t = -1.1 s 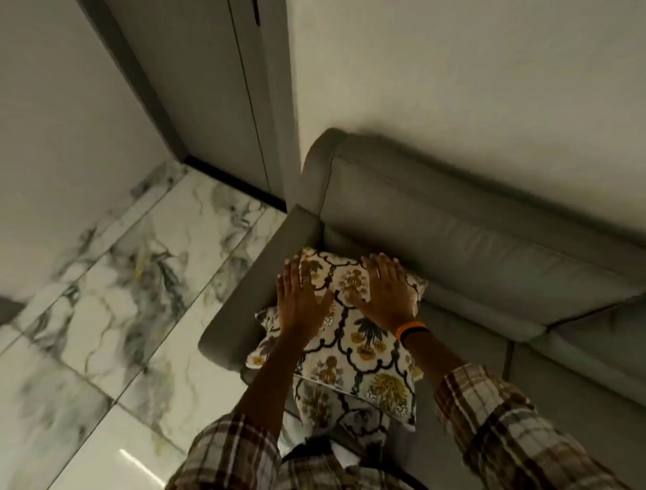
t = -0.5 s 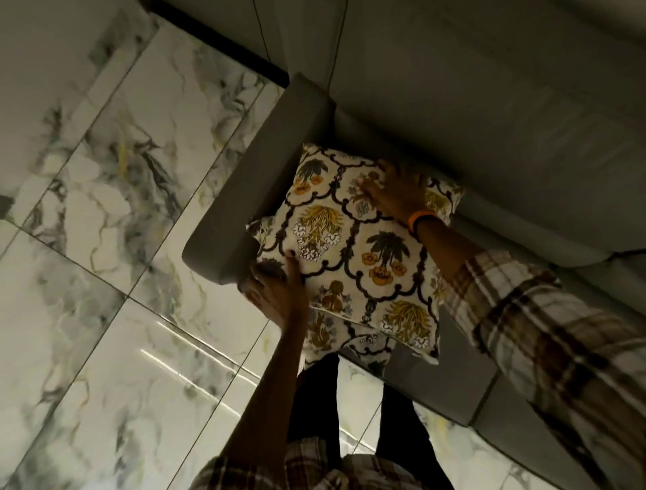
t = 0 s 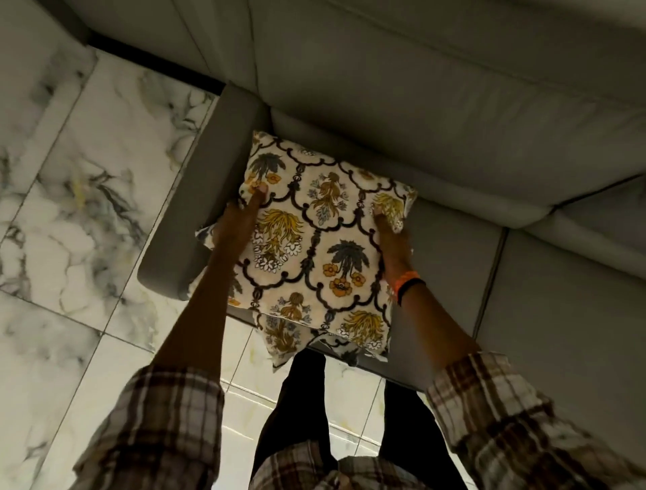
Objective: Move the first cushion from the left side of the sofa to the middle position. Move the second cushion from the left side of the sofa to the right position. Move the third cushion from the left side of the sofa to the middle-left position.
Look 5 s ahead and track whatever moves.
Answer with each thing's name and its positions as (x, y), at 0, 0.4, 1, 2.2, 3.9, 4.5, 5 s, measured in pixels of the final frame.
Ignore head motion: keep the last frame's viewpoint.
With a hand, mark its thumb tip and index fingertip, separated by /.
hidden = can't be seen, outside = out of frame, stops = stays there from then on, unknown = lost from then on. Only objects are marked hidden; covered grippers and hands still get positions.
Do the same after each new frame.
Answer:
floral patterned cushion: (311, 245) (478, 208) (543, 236) (524, 236) stops
floral patterned cushion: (283, 338) (283, 338) (283, 338) (302, 250) outside outside outside
floral patterned cushion: (341, 351) (341, 351) (341, 351) (341, 351) (341, 351) (341, 351) (329, 272)
left hand: (263, 183)/(242, 199) (423, 219)/(407, 189) (529, 250)/(482, 206) (251, 245)/(223, 259) outside (473, 309)/(449, 281) (308, 249)/(282, 234)
right hand: (373, 237)/(383, 239) (535, 235)/(570, 220) (584, 269)/(620, 253) (353, 191)/(351, 192) outside (497, 323)/(502, 315) (356, 274)/(362, 272)

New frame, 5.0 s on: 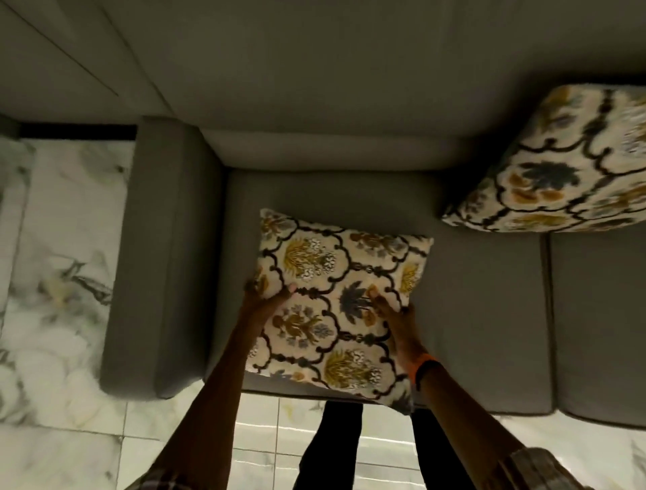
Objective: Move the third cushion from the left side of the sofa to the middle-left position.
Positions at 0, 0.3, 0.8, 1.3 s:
floral patterned cushion: (335, 305) (307, 213) (262, 166) (245, 162)
left hand: (298, 286)/(264, 274) (239, 231)/(204, 208) (226, 186)/(195, 177) (402, 269)/(359, 241)
right hand: (370, 297)/(377, 291) (336, 250)/(357, 217) (283, 190)/(323, 165) (441, 267)/(478, 240)

